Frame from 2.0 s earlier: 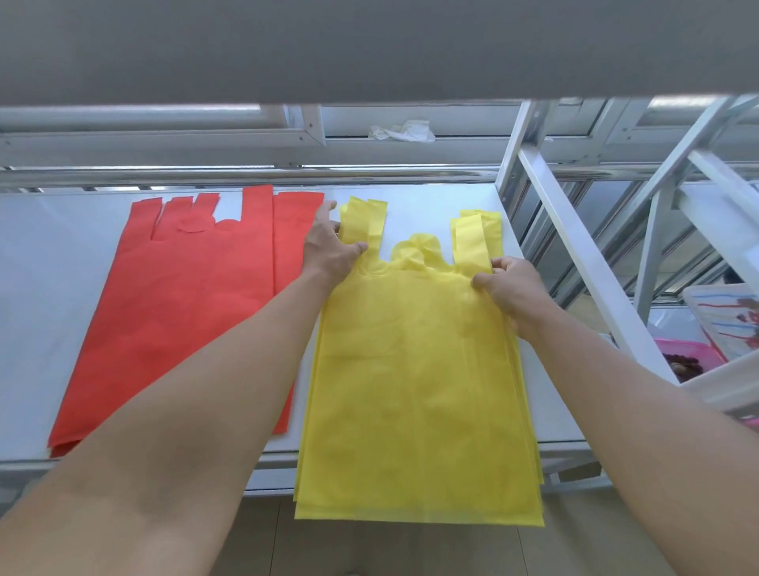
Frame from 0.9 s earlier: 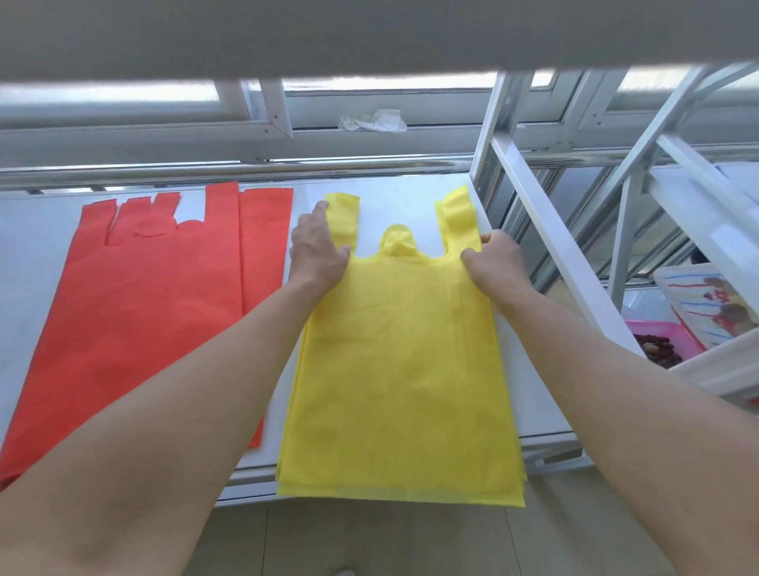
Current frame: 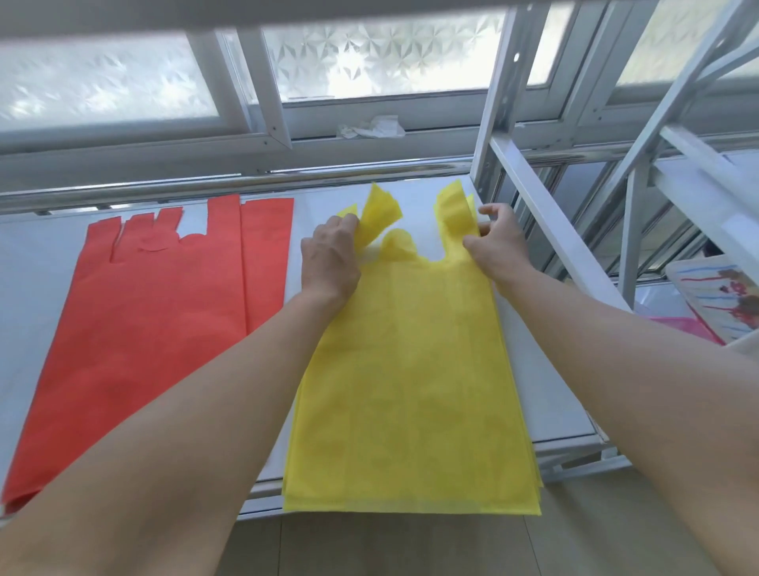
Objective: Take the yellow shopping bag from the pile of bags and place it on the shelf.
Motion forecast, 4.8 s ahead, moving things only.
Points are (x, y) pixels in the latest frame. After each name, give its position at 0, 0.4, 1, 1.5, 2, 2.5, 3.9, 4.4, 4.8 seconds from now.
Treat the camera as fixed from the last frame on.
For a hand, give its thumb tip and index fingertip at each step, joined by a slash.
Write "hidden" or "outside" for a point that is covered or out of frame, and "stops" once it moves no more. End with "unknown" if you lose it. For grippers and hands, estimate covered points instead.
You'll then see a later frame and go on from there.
left hand: (337, 254)/(350, 227) (355, 247)/(362, 241) (319, 253)/(291, 228) (299, 435)/(319, 396) (401, 499)/(397, 450) (381, 443)/(390, 429) (375, 470)/(378, 450) (473, 483)/(450, 446) (477, 439)/(473, 433)
right hand: (470, 240)/(481, 212) (473, 233)/(463, 223) (462, 248)/(481, 223) (526, 433)/(517, 387) (500, 484)/(480, 435) (520, 437)/(494, 415) (519, 467)/(498, 425) (535, 450)/(509, 424) (533, 452)/(530, 403)

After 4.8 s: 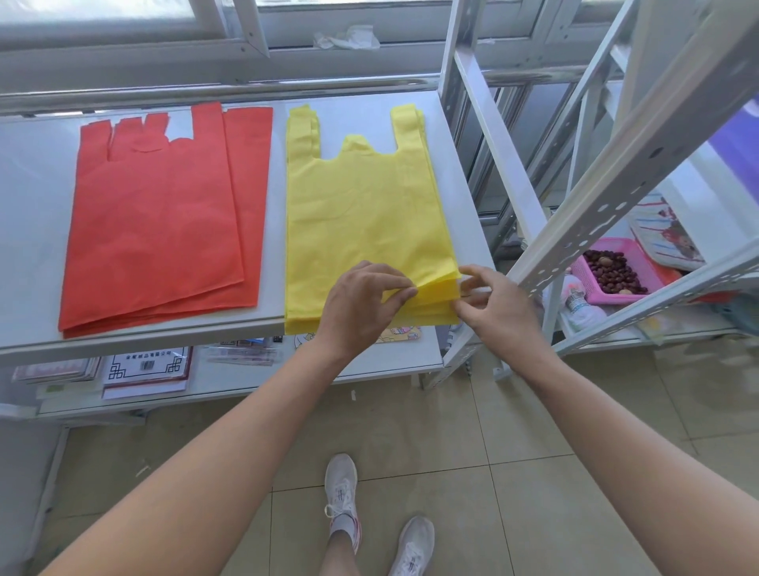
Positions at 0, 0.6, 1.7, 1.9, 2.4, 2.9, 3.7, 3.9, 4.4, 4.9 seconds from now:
left hand: (412, 287)/(412, 287) (411, 298)/(411, 298) (295, 277)/(279, 275) (297, 270)/(286, 260) (289, 276)/(280, 264) (288, 277)/(281, 265) (350, 299)/(356, 286) (406, 309)/(394, 286) (384, 292)/(388, 286) (317, 308)/(324, 269)
right hand: (453, 298)/(455, 267) (458, 262)/(462, 284) (453, 269)/(460, 281) (447, 261)/(451, 266) (446, 278)/(453, 284) (449, 287)/(454, 289) (449, 289)/(457, 274) (444, 298)/(436, 281) (452, 271)/(466, 244) (430, 258)/(440, 250)

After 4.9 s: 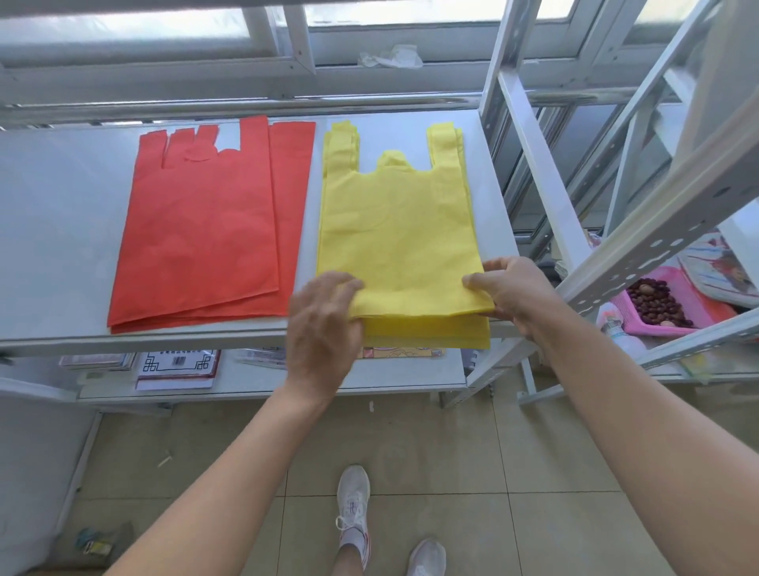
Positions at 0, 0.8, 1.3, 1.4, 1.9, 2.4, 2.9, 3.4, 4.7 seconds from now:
stack of yellow shopping bags: (398, 233) (396, 230) (401, 240) (400, 238) (399, 238) (400, 238) (402, 242) (402, 247) (409, 248)
left hand: (347, 322)/(357, 284) (328, 250)/(331, 245) (326, 260)/(326, 241) (329, 266)/(316, 237) (376, 338)/(386, 312) (358, 314)/(359, 287) (334, 282)/(320, 272) (332, 299)/(329, 275) (346, 310)/(348, 303)
right hand: (464, 279)/(474, 272) (468, 244)/(465, 236) (470, 259)/(473, 252) (468, 263)/(476, 249) (441, 351)/(440, 311) (498, 274)/(499, 273) (479, 285)/(491, 265) (478, 309)/(491, 282) (470, 317)/(469, 310)

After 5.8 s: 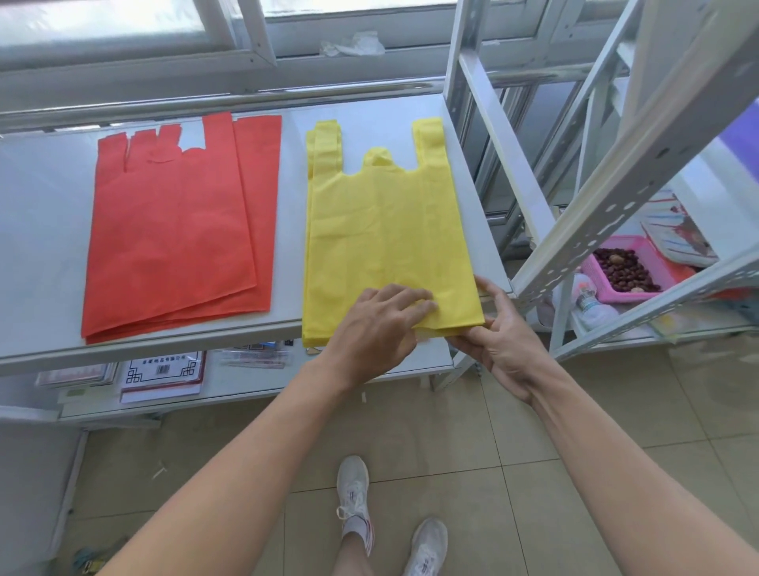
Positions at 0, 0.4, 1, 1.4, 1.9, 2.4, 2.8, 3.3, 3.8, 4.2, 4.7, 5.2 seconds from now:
stack of yellow shopping bags: (384, 240) (384, 238) (386, 236) (395, 244) (396, 247) (386, 256) (384, 254) (387, 252) (378, 239) (380, 215) (380, 214) (376, 206)
left hand: (405, 330)/(428, 304) (390, 325)/(421, 308) (316, 314)/(301, 264) (339, 176)/(323, 190) (336, 131)/(349, 130) (332, 115)/(334, 124) (321, 120)/(310, 135) (330, 118)/(334, 129) (298, 241)/(287, 233) (304, 262)/(317, 256) (291, 287)/(298, 266) (141, 362)/(129, 306)
right hand: (453, 327)/(467, 278) (473, 313)/(470, 278) (460, 280)/(481, 244) (427, 168)/(449, 165) (419, 148)/(400, 140) (404, 128)/(398, 114) (407, 118)/(402, 106) (406, 104)/(401, 131) (442, 241)/(457, 227) (457, 244)/(449, 246) (455, 244)/(470, 210) (338, 321)/(358, 245)

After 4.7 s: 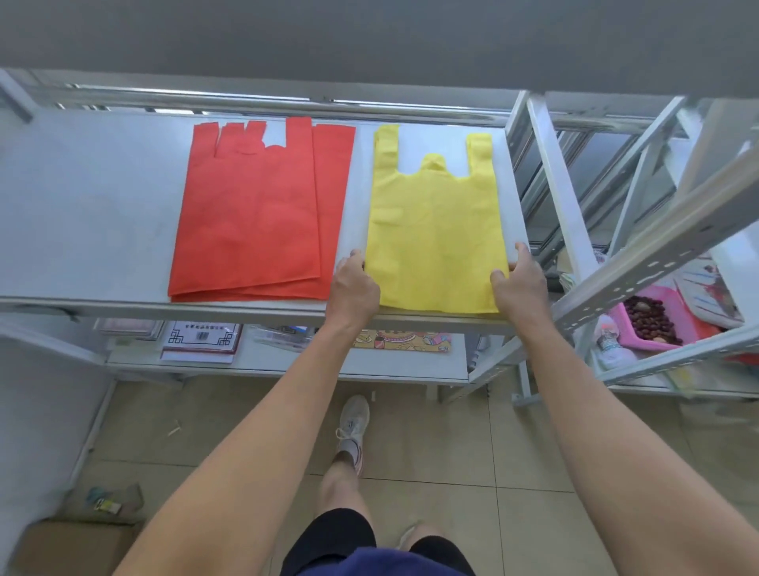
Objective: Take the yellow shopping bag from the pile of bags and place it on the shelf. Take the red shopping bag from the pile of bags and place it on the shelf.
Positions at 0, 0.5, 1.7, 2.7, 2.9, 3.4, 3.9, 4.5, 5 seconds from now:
stack of red shopping bags: (257, 211) (257, 211) (249, 218) (275, 258) (282, 263) (283, 266) (282, 263) (304, 240) (305, 239)
left hand: (352, 283)/(358, 265) (236, 323)/(231, 277) (230, 283)/(250, 263) (227, 198)/(229, 184) (227, 168)/(230, 168) (229, 168)/(240, 169) (221, 187)/(223, 171) (245, 156)/(245, 142) (254, 156)/(246, 148)
right hand: (502, 269)/(520, 241) (410, 318)/(434, 259) (299, 224)/(302, 216) (315, 196)/(313, 198) (307, 178)/(308, 185) (302, 185)/(304, 190) (328, 197)/(335, 189) (351, 166)/(356, 171) (342, 172)/(346, 169)

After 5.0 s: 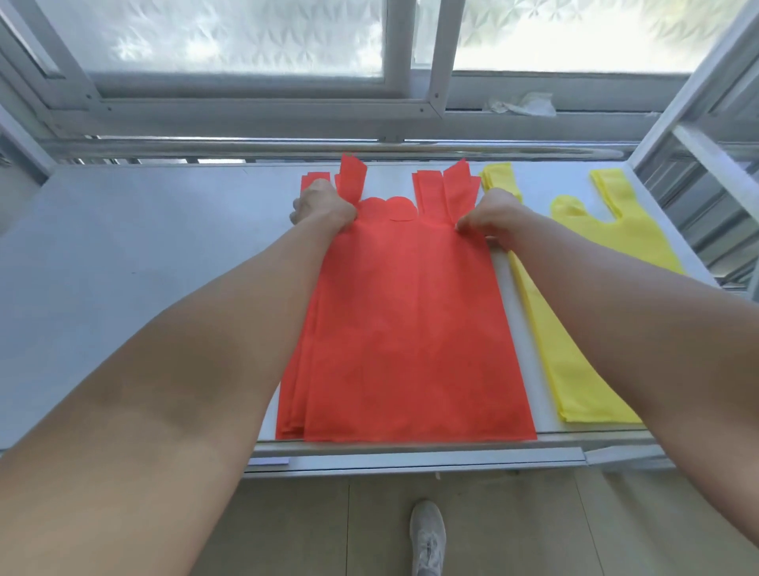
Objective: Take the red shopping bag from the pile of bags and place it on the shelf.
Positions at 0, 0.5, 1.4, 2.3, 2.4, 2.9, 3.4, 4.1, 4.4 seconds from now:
stack of red shopping bags: (407, 311) (407, 310) (394, 311) (383, 302) (380, 303) (376, 298) (375, 328) (386, 331) (382, 331)
left hand: (345, 211)/(330, 202) (337, 191)/(332, 180) (308, 208)/(308, 178) (281, 360)/(268, 331) (291, 386)/(277, 351) (325, 392)/(276, 372) (307, 419)/(276, 429) (401, 500)/(408, 415) (380, 484)/(384, 443)
right hand: (461, 226)/(470, 222) (462, 204)/(460, 188) (448, 215)/(450, 189) (469, 371)/(502, 349) (465, 394)/(497, 366) (440, 388)/(488, 371) (472, 425)/(495, 412) (482, 451)/(487, 433) (500, 433)/(474, 460)

